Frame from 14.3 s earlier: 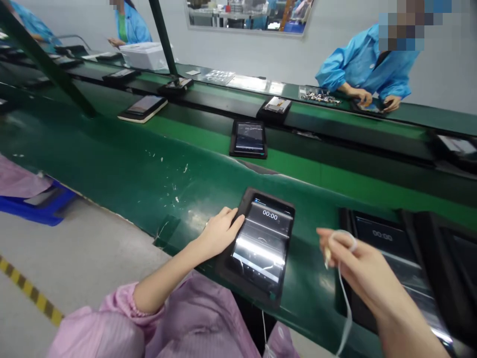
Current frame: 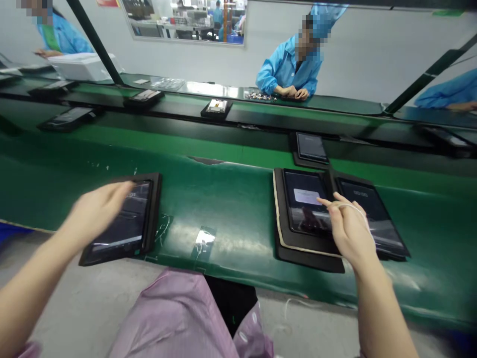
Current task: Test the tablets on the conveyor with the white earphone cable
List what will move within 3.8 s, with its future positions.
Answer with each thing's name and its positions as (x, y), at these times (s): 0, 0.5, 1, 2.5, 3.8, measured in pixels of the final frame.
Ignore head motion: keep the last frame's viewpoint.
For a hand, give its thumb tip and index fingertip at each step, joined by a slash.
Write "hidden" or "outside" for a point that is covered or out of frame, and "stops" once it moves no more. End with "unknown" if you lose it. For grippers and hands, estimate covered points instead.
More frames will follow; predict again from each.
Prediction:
white earphone cable: (350, 206) (346, 200) (348, 203) (227, 169) (238, 170)
black tablet on dark foam pad: (125, 219) (126, 219) hidden (211, 216) (210, 215)
left hand: (148, 185)/(156, 189) (99, 202)/(109, 214) unknown
right hand: (333, 211)/(323, 212) (324, 200)/(320, 208) (327, 201)/(324, 208) (216, 172)/(222, 180) (221, 176)/(225, 181)

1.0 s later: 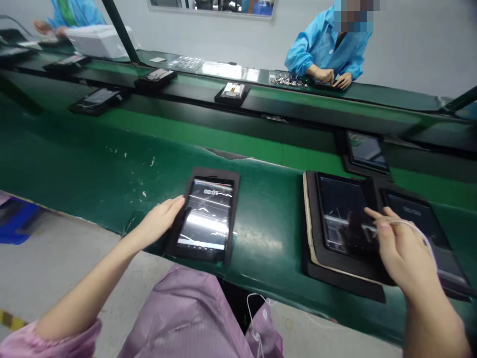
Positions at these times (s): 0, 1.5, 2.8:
white earphone cable: (414, 229) (253, 168) (264, 169)
right hand: (383, 223)/(371, 227) (240, 170)/(245, 178) (243, 174)/(248, 180)

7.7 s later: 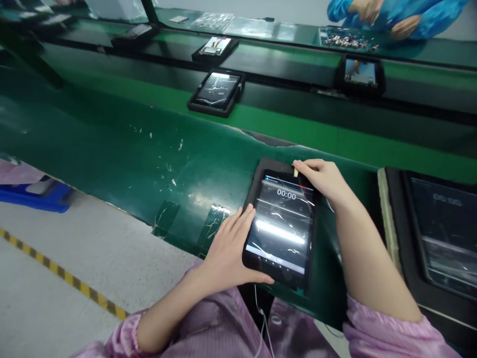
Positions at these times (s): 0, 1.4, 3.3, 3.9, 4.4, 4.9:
white earphone cable: (332, 224) (332, 213) (359, 246) (386, 253) (355, 226) (325, 201)
black tablet on dark foam pad: (281, 222) (284, 221) (417, 121) stops
tablet on beige-edged foam pad: (440, 234) (440, 234) (440, 234) (453, 243) (313, 215) (273, 248)
left hand: (270, 283)/(256, 206) (268, 271)/(253, 208) (299, 103)/(289, 109) (413, 216)/(401, 215) (286, 219)/(275, 200) (244, 266)/(234, 216)
right hand: (292, 163)/(294, 175) (291, 161)/(295, 172) (424, 312)/(376, 307) outside unknown

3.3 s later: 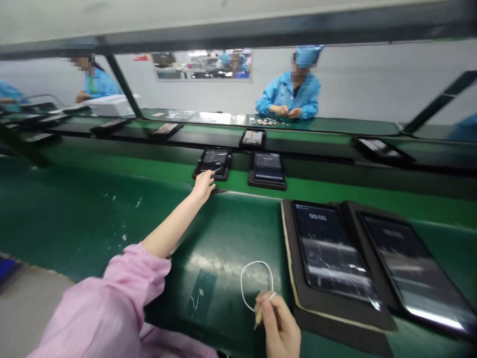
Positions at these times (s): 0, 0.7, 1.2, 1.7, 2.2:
white earphone cable: (252, 265) (292, 271) (265, 250) (241, 232) (218, 215)
tablet on beige-edged foam pad: (329, 254) (330, 252) (225, 245) (198, 282) (210, 286)
left hand: (217, 168)/(217, 170) (296, 235)/(296, 235) (200, 251)/(202, 237) (168, 305)/(167, 256) (191, 353)/(175, 268)
right hand: (278, 307)/(265, 319) (407, 333)/(385, 337) unknown

